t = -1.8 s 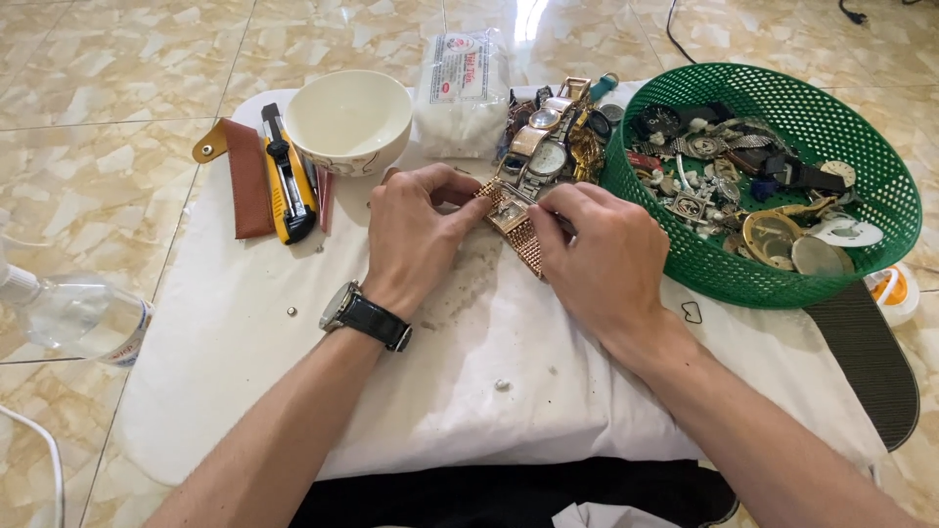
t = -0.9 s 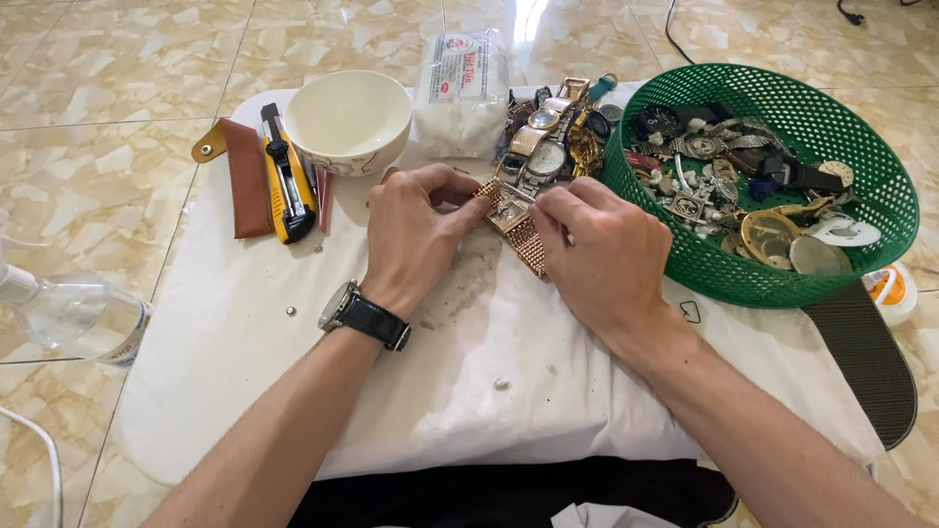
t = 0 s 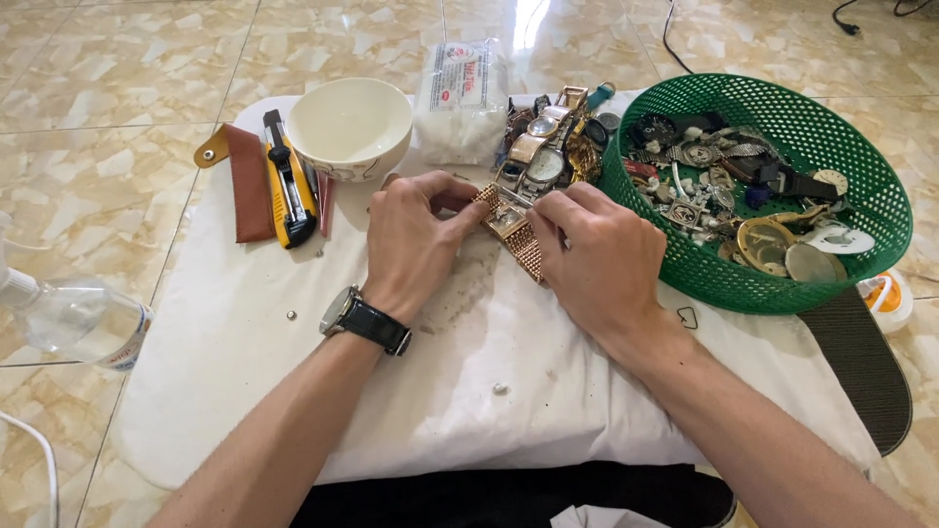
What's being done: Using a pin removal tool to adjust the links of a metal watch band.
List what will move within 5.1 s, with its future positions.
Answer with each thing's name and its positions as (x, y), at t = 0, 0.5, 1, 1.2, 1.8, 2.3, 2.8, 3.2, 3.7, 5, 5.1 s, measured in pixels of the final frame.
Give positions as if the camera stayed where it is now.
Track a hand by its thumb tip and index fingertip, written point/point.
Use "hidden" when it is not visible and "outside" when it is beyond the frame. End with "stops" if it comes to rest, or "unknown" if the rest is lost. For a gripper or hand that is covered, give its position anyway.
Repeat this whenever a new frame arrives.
left hand: (487, 210)/(481, 196) (486, 205)/(481, 193) (488, 209)/(481, 194) (488, 208)/(481, 195) (487, 211)/(482, 198) (488, 214)/(483, 196) (490, 210)/(479, 195) (482, 188)/(479, 193) (489, 199)/(481, 196) (479, 200)/(479, 197) (479, 200)/(479, 197)
right hand: (533, 208)/(536, 217) (531, 215)/(537, 222) (526, 215)/(532, 230) (527, 217)/(531, 224) (526, 219)/(525, 222) (523, 222)/(520, 226) (532, 217)/(531, 222) (542, 210)/(536, 215) (539, 209)/(536, 216) (529, 217)/(530, 221) (526, 218)/(527, 222)

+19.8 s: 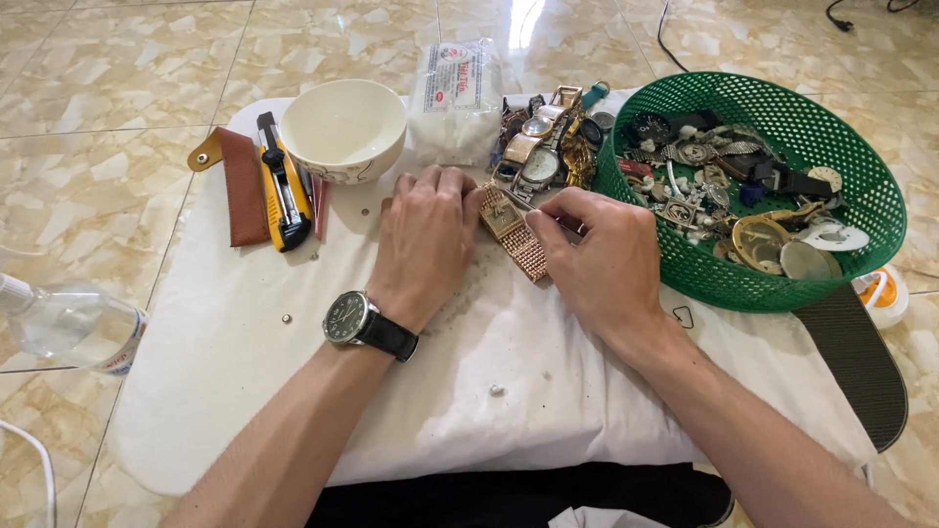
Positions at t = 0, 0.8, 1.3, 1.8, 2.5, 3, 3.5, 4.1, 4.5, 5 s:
left hand: (481, 190)/(468, 195) (491, 190)/(488, 179) (483, 182)/(487, 181) (484, 182)/(488, 185) (496, 191)/(485, 187) (487, 210)/(478, 200) stops

